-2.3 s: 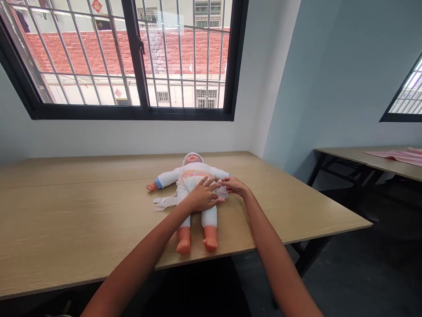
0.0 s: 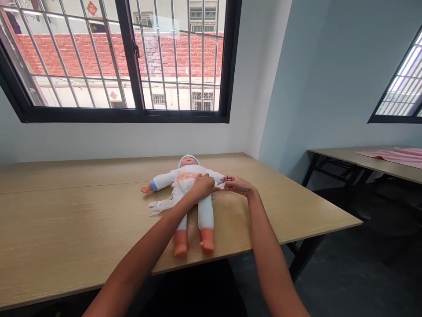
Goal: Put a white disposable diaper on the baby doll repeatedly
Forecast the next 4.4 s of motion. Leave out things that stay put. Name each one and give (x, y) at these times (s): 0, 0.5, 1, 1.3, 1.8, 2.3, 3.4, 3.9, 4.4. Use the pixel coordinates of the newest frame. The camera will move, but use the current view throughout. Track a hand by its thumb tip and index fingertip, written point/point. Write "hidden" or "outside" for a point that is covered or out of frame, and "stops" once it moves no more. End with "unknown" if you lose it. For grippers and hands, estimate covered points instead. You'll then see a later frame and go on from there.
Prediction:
left hand: (220, 188)/(211, 192) (213, 184)/(214, 186) (223, 196)/(218, 198) (224, 193)/(220, 188) (226, 200)/(219, 198) (225, 195)/(220, 195) (221, 193)/(213, 185) (192, 172)/(194, 174) (162, 207)/(157, 202)
right hand: (224, 189)/(221, 182) (222, 185)/(221, 180) (217, 175)/(223, 174) (213, 172)/(219, 171) (214, 173)/(220, 173) (210, 174)/(217, 173) (219, 163)/(216, 168) (215, 166)/(214, 172) (157, 213)/(159, 210)

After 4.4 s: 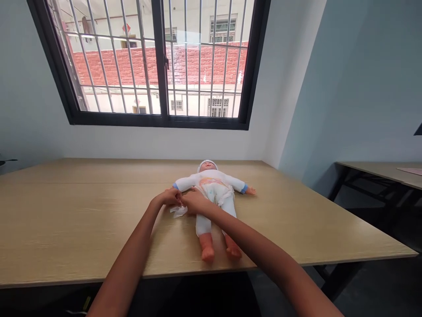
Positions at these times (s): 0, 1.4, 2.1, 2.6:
left hand: (184, 209)/(179, 203) (199, 183)/(198, 184) (205, 192)/(207, 182) (204, 192)/(207, 183)
right hand: (180, 214)/(182, 211) (202, 177)/(203, 180) (213, 178)/(214, 182) (217, 182)/(218, 178)

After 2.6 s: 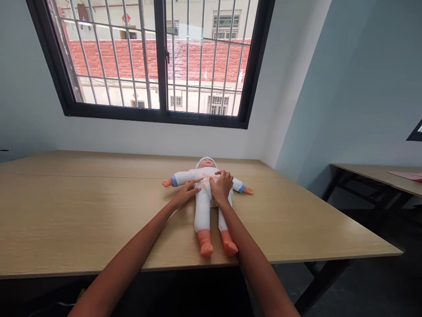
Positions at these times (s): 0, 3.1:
baby doll in white outfit: (210, 188) (225, 265)
white disposable diaper: (208, 187) (227, 283)
left hand: (201, 189)/(204, 180) (188, 248)/(186, 226)

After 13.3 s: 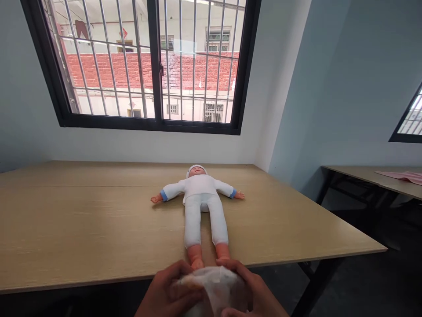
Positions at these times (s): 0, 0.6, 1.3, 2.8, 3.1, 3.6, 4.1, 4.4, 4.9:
white disposable diaper: (210, 291) (204, 287) (205, 289) (203, 296) (206, 299) (210, 299) (207, 308) (207, 302) (203, 298)
left hand: (206, 295)/(195, 291) (198, 276)/(189, 278) (194, 275)/(191, 283) (200, 299)/(198, 287) (203, 306)/(203, 279) (201, 308)/(202, 279) outside/(204, 295) (200, 299)/(199, 275) (198, 284)/(191, 263)
right hand: (222, 316)/(217, 264) (222, 286)/(218, 253) (216, 287)/(219, 273) (226, 276)/(220, 275) (231, 272)/(224, 272) (231, 284)/(230, 260) (225, 291)/(215, 276) (228, 281)/(217, 271) outside

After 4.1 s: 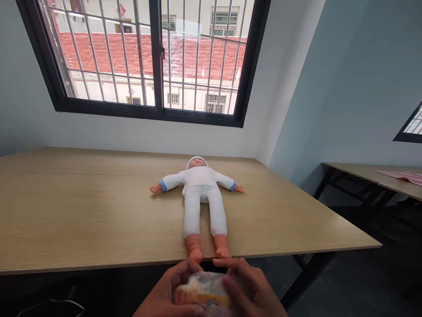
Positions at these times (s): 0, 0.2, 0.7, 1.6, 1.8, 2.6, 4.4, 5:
baby doll in white outfit: (201, 186) (201, 186) (201, 186) (202, 184) (202, 184) (199, 175) (203, 183) (202, 183)
white disposable diaper: (204, 296) (205, 290) (202, 286) (220, 264) (224, 262) (286, 188) (215, 221) (205, 222)
left hand: (204, 314)/(202, 283) (199, 288)/(197, 264) (197, 273)/(190, 253) (187, 216)/(208, 221) (191, 214)/(212, 223) (186, 173)/(206, 177) (186, 200)/(209, 209) (185, 222)/(204, 229)
right hand: (223, 280)/(213, 266) (226, 271)/(216, 261) (216, 306)/(212, 312) (232, 277)/(215, 250) (240, 262)/(226, 253) (269, 205)/(262, 200) (187, 239)/(182, 221) (221, 192)/(217, 188)

